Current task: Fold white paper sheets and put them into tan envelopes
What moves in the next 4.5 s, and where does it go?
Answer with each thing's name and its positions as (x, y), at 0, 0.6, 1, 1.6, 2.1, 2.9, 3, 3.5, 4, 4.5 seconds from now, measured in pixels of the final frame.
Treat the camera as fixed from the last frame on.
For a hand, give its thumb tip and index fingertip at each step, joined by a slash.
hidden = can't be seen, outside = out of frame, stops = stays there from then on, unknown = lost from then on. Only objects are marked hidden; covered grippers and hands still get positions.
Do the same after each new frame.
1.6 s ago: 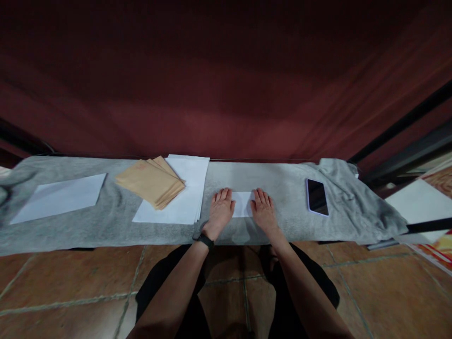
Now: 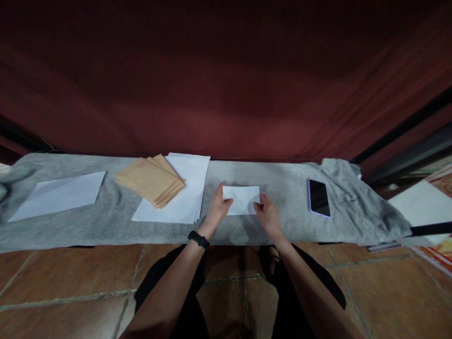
folded white paper: (241, 200) (236, 204) (230, 207) (232, 209) (243, 207) stops
tan envelope: (144, 179) (144, 179) (144, 179) (144, 179) (144, 179) (143, 177) (143, 177) (205, 193) (220, 206) (229, 210)
left hand: (230, 200)/(225, 183) (244, 214)/(247, 198) (246, 214)/(245, 200) (234, 210)/(228, 196) (170, 190)/(168, 186) (168, 191)/(169, 193) (167, 191)/(168, 194) (229, 211)/(232, 209) (235, 232)/(238, 195) (237, 233)/(242, 195)
right hand: (256, 203)/(256, 196) (244, 208)/(245, 198) (247, 209)/(250, 197) (250, 210)/(254, 196) (250, 209)/(253, 196) (251, 210)/(253, 198) (251, 210)/(253, 197) (240, 203)/(234, 197) (247, 214)/(241, 206) (252, 207)/(246, 199)

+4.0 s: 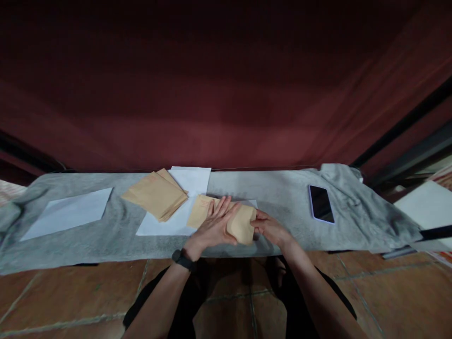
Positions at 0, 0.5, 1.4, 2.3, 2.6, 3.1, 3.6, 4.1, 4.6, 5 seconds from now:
folded white paper: (250, 203) (250, 203) (250, 203) (250, 203) (245, 208) (239, 214) (256, 196) (253, 199) (255, 203) (254, 203)
tan envelope: (222, 218) (230, 221) (230, 217) (234, 219) (229, 214) (204, 200) (207, 206) (207, 204) (210, 205) (215, 207)
left hand: (238, 243)/(240, 205) (240, 244)/(243, 205) (242, 234)/(246, 204) (232, 235)/(239, 205) (225, 226)/(229, 199) (204, 215)/(195, 186) (205, 221)/(201, 191) (207, 219)/(203, 189) (209, 219)/(207, 189) (216, 223)/(216, 192)
right hand: (249, 225)/(242, 217) (253, 216)/(247, 209) (255, 213)/(248, 212) (255, 213)/(248, 214) (267, 200)/(258, 206) (250, 217)/(257, 213) (270, 200)/(276, 201) (267, 203)/(266, 203) (270, 209)/(270, 214) (265, 207)/(265, 212)

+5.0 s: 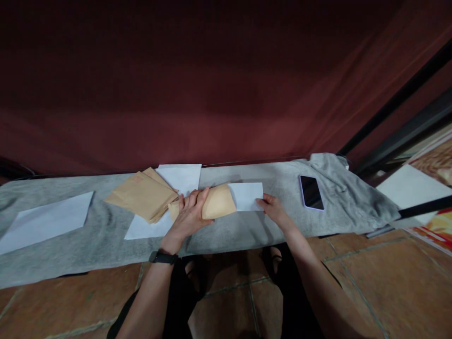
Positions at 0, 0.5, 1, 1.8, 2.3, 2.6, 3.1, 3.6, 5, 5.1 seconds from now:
tan envelope: (207, 203) (217, 206) (226, 205) (227, 206) (233, 187) (224, 192) (228, 203) stops
left hand: (209, 219)/(207, 188) (218, 222)/(215, 190) (227, 222)/(225, 190) (227, 221)/(227, 191) unknown
right hand: (257, 200)/(258, 205) (255, 200)/(255, 207) (248, 205)/(244, 209) (247, 206)/(249, 209) (254, 196)/(252, 196) (245, 203)/(244, 202) (244, 210)/(238, 202) (233, 225)/(230, 212) (237, 234)/(231, 221) (238, 232)/(231, 221)

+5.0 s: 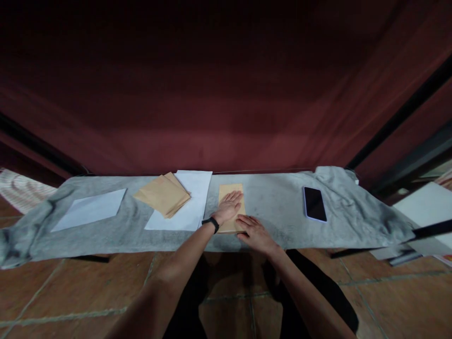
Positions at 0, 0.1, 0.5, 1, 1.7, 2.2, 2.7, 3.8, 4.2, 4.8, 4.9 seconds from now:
left hand: (239, 205)/(243, 197) (237, 212)/(242, 205) (227, 227)/(232, 219) (223, 226)/(223, 214) (232, 220)/(229, 209) (238, 221)/(234, 215) (232, 218)/(233, 210) (245, 216)/(250, 207) (245, 244)/(249, 227) (244, 256)/(249, 231) (243, 256)/(249, 230)
right hand: (238, 236)/(234, 224) (239, 234)/(234, 223) (239, 228)/(234, 222) (238, 243)/(242, 226) (236, 231)/(236, 219) (237, 223)/(232, 231) (240, 235)/(238, 220) (248, 233)/(241, 224) (247, 223)/(241, 218) (238, 201)/(241, 194) (239, 203)/(241, 196)

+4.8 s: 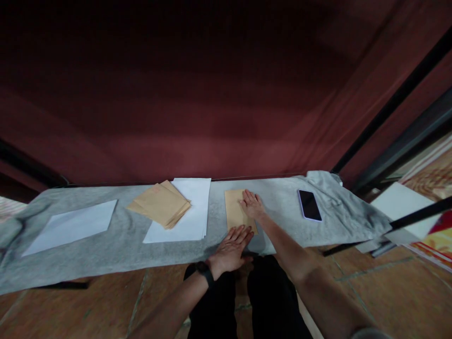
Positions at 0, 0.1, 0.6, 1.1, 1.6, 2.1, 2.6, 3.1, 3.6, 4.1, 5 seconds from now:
tan envelope: (239, 210) (239, 210) (239, 211) (239, 212) (239, 208) (276, 194) (285, 196) stops
left hand: (252, 261)/(254, 235) (251, 261)/(254, 234) (252, 264)/(252, 237) (245, 254)/(245, 238) (241, 242)/(245, 241) (233, 228)/(237, 224) (236, 231)/(240, 228) (229, 228)/(233, 223) (212, 221)/(212, 215) (204, 226)/(199, 219) (198, 221)/(200, 222)
right hand: (240, 207)/(242, 200) (241, 209)/(242, 201) (252, 240)/(246, 227) (260, 236)/(254, 230) (252, 225)/(251, 224) (292, 201)/(296, 202) (299, 208)/(303, 209) (300, 214)/(300, 211) (274, 216)/(274, 211) (262, 216)/(258, 213) (227, 216)/(223, 217)

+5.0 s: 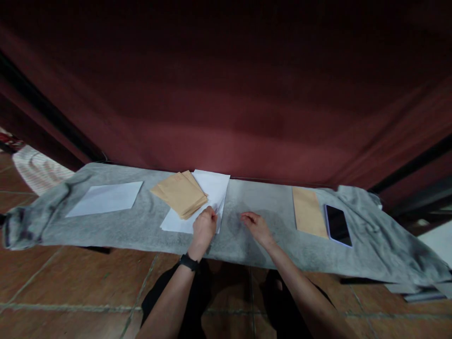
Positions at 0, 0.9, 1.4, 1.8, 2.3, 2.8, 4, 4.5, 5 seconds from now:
white paper sheet: (210, 198) (210, 197) (265, 199) (265, 209) (255, 218) (255, 219) (257, 220) stops
left hand: (214, 217)/(215, 218) (224, 214)/(224, 216) (245, 226)/(249, 221) (243, 222)/(245, 213) (259, 230)/(259, 219) (255, 228)/(251, 215) (248, 207)/(243, 196) (255, 204)/(256, 194) (248, 200)/(242, 191)
right hand: (243, 218)/(239, 217) (226, 204)/(224, 208) (283, 201)/(284, 206) (285, 217)/(287, 220) (278, 218)/(279, 215) (278, 221)/(277, 216) (268, 207)/(272, 199) (256, 200)/(255, 194) (266, 200)/(273, 192)

